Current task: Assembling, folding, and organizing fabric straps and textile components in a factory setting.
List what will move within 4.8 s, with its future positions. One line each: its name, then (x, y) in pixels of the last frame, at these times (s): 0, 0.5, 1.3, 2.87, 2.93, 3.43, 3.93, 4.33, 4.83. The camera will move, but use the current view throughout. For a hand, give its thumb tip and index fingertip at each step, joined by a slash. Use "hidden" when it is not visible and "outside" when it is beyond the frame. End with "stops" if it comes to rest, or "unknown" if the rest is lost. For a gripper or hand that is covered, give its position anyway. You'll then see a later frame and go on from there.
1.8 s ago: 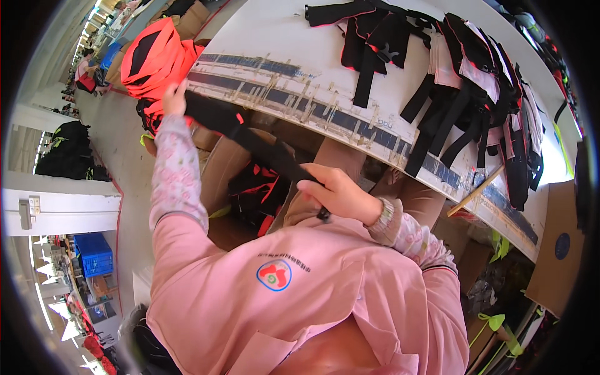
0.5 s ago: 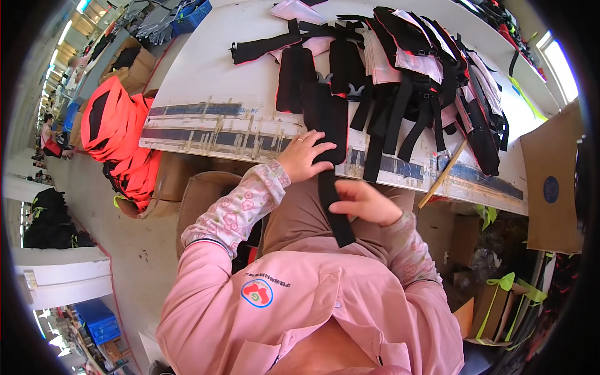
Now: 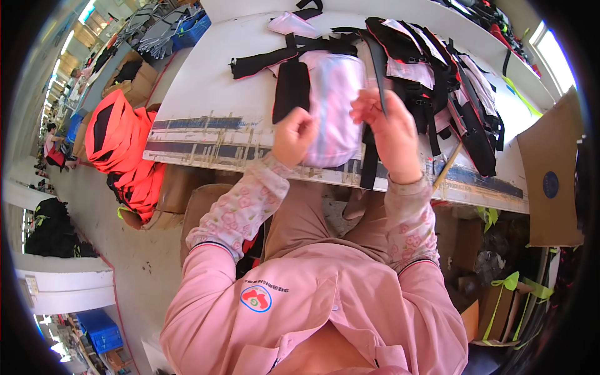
black and orange padded strap: (335, 111) (338, 133) (340, 127) (328, 125) (329, 136) (310, 131) (294, 132) (298, 150) (209, 139)
left hand: (315, 124)/(311, 128) (331, 177)/(329, 158) (324, 163)/(329, 148) (303, 149)/(315, 145) (296, 144)/(313, 138) (286, 123)/(311, 119) (294, 138)/(291, 128) (303, 141)/(295, 155) (197, 106)/(194, 120)
right hand: (372, 121)/(359, 101) (356, 157)/(358, 141) (345, 153)/(347, 149) (367, 137)/(354, 133) (370, 135)/(359, 130) (339, 147)/(340, 135) (307, 165)/(318, 141) (303, 177)/(319, 143) (266, 195)/(271, 193)

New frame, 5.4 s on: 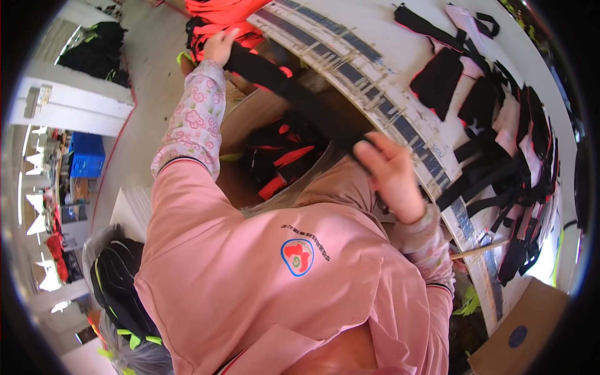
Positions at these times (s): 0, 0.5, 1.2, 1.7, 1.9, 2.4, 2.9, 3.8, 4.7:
black and orange padded strap: (262, 73) (308, 104) hidden hidden hidden hidden hidden hidden hidden
black and orange padded strap: (438, 82) (438, 82) (424, 94) (435, 120) (446, 121) (438, 141) (455, 131) (441, 108) (409, 100)
left hand: (238, 31)/(226, 43) (276, 123)/(274, 106) (382, 113)/(386, 95) (417, 146)/(424, 140) (406, 131)/(410, 118) (419, 130)/(434, 133) (438, 118)/(446, 133) (412, 87)/(422, 101) (418, 81)/(406, 80)
right hand: (359, 149)/(357, 152) (441, 81)/(424, 81) (424, 125)/(426, 118) (433, 151)/(435, 146) (435, 145)/(436, 141) (456, 147)/(456, 146) (472, 151)/(465, 142) (428, 142)/(419, 130) (404, 148)/(404, 142)

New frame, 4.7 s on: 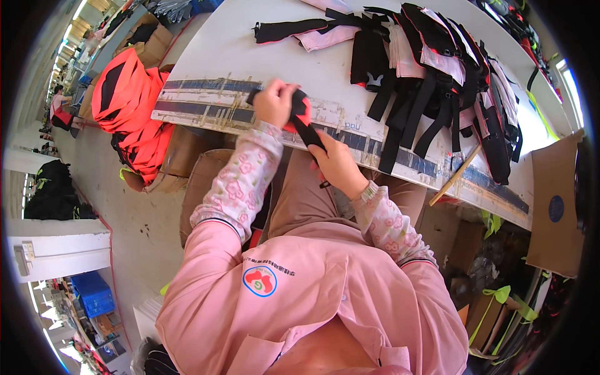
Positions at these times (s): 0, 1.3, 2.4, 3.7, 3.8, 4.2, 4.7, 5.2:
black and pink padded strap with orange lining: outside outside (302, 7) (339, 90) (336, 105) (346, 113) (350, 118) (356, 111)
left hand: (295, 85)/(287, 91) (265, 60)/(262, 52) (337, 76)/(337, 52) (293, 62)/(296, 58) (312, 92)/(314, 84) (344, 161)/(344, 137) (339, 147)/(341, 141) (322, 141)/(324, 129)
right hand: (314, 149)/(314, 143) (343, 41)/(347, 34) (315, 6)/outside (360, 74)/(350, 69) (367, 91)/(354, 82) (352, 161)/(351, 145) (356, 146)/(362, 145) (355, 140)/(357, 136)

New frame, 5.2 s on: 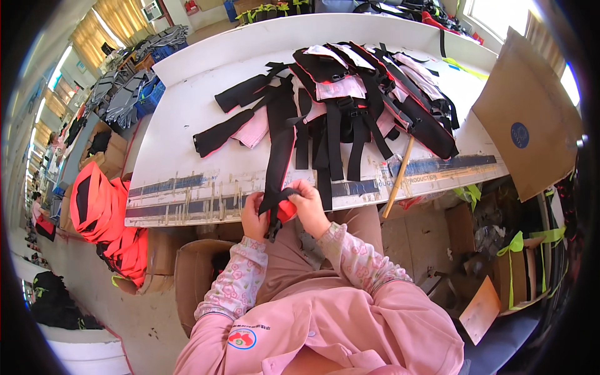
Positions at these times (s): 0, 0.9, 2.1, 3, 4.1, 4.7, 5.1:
black and pink padded strap with orange lining: (278, 171) (273, 187) (263, 198) (241, 167) (351, 58) (339, 71) (332, 70)
wooden stick: (398, 176) (398, 176) (398, 176) (408, 160) (441, 61) (431, 59) (444, 56)
left hand: (265, 207)/(262, 196) (249, 187)/(266, 188) (226, 206)/(249, 193) (214, 165)/(214, 165) (360, 87)/(355, 82) (345, 92)/(344, 86) (339, 90)/(338, 85)
right hand: (289, 195)/(288, 191) (282, 199)/(276, 189) (294, 185)/(276, 183) (377, 197)/(395, 182) (446, 78)/(443, 77) (428, 61)/(425, 63) (440, 69)/(437, 72)

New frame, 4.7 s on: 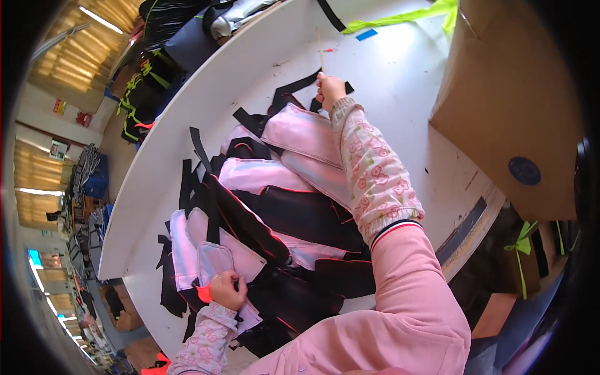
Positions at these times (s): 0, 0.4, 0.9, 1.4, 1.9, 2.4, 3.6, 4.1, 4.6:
black and pink padded strap with orange lining: (215, 264) (209, 264) (205, 253) (205, 237) (209, 237) (212, 240) (213, 257) (211, 259) (208, 260)
wooden stick: (322, 64) (339, 62) (479, 300) (393, 363) (388, 362) (406, 337) hidden (447, 317) (444, 179)
wooden stool with holes: hidden hidden (374, 370) (374, 370) (366, 372) (378, 370) (419, 332) stops
left hand: (241, 279)/(235, 278) (234, 277)/(229, 278) (223, 262)/(216, 260) (217, 247)/(208, 240) (217, 247)/(208, 243) (219, 250)/(210, 246) (238, 265)/(233, 265) (233, 268)/(229, 269) (231, 270)/(227, 272)
right hand: (319, 73)/(316, 77) (346, 99)/(344, 102) (470, 307)/(467, 307) outside (369, 374)/(365, 373) (394, 356)/(392, 356) (470, 329)/(468, 329) (459, 340)/(457, 339) (439, 220)/(430, 223)

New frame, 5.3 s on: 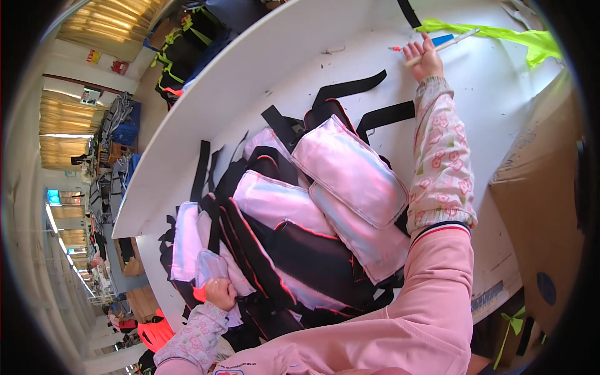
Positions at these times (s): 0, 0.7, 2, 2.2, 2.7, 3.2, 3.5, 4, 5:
black and pink padded strap with orange lining: (211, 270) (208, 270) (204, 258) (205, 257) (200, 252) (204, 255) (201, 252) (202, 246) (199, 244)
wooden stick: (442, 47) (489, 70) (336, 249) (281, 263) (294, 331) stops
loose black webbing strip: (409, 13) (431, 10) (486, 212) (488, 208) (494, 198) (500, 187) (496, 357) hidden hidden
left hand: (231, 286)/(228, 286) (227, 285)/(224, 285) (223, 268)/(221, 269) (222, 266)/(220, 266) (217, 260)/(214, 258) (221, 263)/(219, 263) (217, 262)/(215, 260) (219, 256)/(215, 254) (214, 254)/(212, 247)
right hand: (428, 39)/(423, 34) (475, 62)/(472, 52) (380, 317)/(390, 304) (325, 344)/(335, 326) (443, 350)/(440, 351) (482, 209)/(493, 208) (501, 299)/(503, 281) unknown

